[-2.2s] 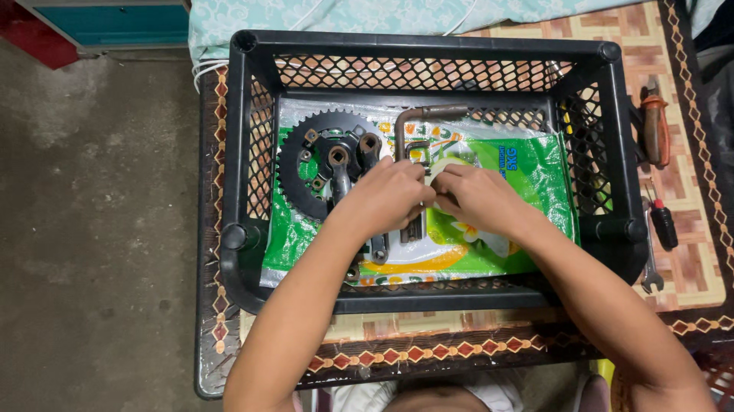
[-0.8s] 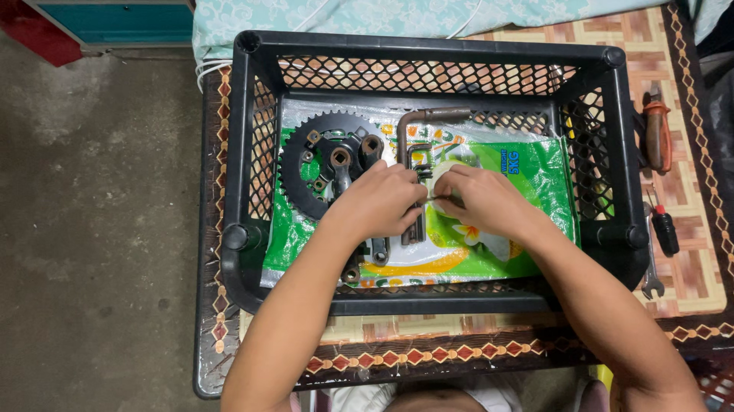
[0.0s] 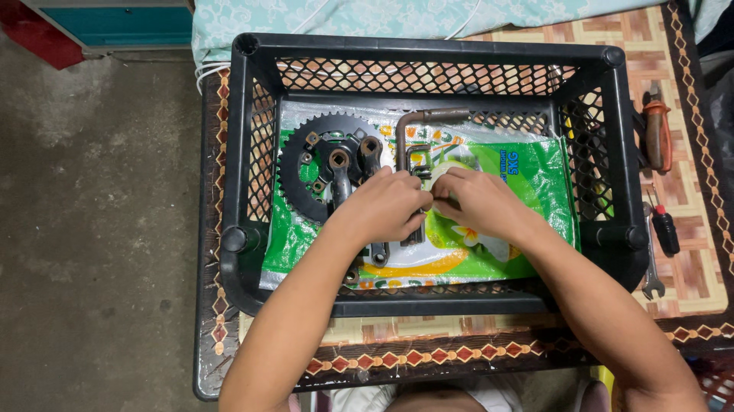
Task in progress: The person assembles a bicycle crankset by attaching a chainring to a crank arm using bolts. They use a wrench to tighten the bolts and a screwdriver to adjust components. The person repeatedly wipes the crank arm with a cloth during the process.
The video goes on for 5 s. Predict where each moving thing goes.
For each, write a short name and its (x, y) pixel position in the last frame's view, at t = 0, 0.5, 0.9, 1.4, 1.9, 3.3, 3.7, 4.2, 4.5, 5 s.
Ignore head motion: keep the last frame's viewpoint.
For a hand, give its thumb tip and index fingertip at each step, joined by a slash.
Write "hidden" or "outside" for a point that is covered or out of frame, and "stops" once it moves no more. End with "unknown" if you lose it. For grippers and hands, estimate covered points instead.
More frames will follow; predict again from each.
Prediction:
left hand: (418, 218)/(419, 210) (413, 215)/(420, 209) (415, 221)/(427, 214) (417, 226)/(420, 221) (415, 228)/(424, 221) (447, 192)/(444, 184) (585, 196)/(573, 182) (693, 164)/(677, 158) (675, 171)/(659, 168) (552, 197)/(548, 183)
right hand: (435, 207)/(441, 197) (434, 207)/(441, 197) (434, 208)/(442, 196) (433, 210)/(440, 197) (434, 211)/(441, 198) (612, 186)/(623, 174) (709, 196)/(713, 188) (645, 213)/(651, 198) (649, 207)/(650, 198) outside

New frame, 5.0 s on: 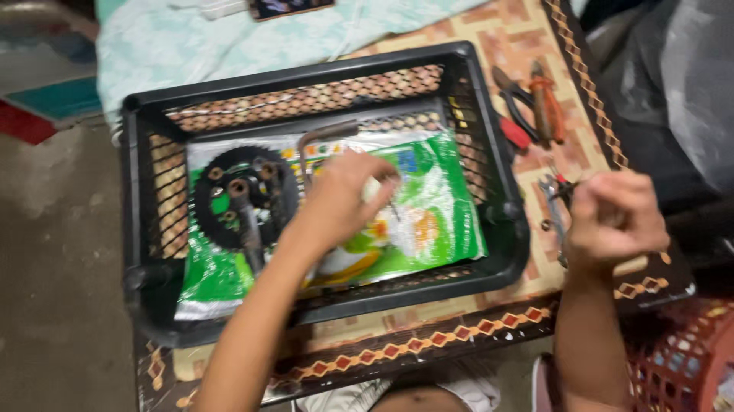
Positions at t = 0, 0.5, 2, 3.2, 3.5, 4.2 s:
thin metal hex key: (393, 209) (393, 209) hidden hidden hidden (360, 217)
small dark hex key: (326, 211) (326, 211) (319, 209) (314, 213) stops
left hand: (397, 184)/(392, 172) (294, 179)/(285, 184) (303, 193)/(294, 192) stops
right hand: (576, 182)/(584, 181) (338, 179)/(332, 167) (329, 199)/(328, 190) (335, 216)/(322, 205) (337, 214)/(321, 203) (329, 231)/(335, 217)

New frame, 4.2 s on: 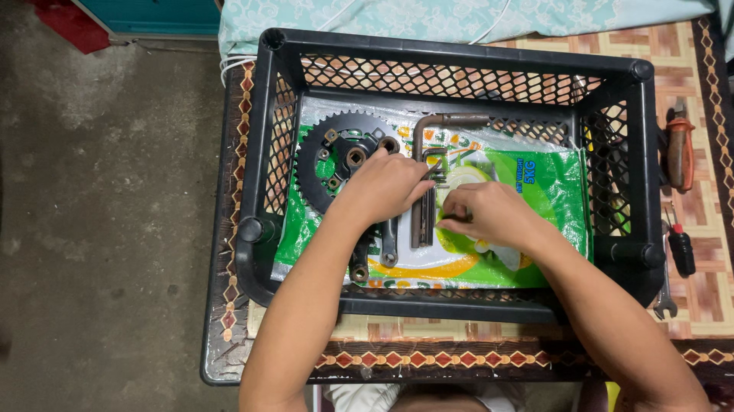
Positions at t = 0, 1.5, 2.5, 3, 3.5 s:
thin metal hex key: (459, 217) (453, 185) (450, 223) (445, 214) (444, 212)
left hand: (432, 186)/(417, 183) (452, 200)/(432, 199) (430, 185)/(421, 182) (434, 198)/(425, 194) (438, 210)/(432, 199)
right hand: (442, 227)/(450, 214) (463, 178)/(463, 172) (461, 213)/(462, 202) (456, 205)/(459, 195) (452, 202)/(459, 196)

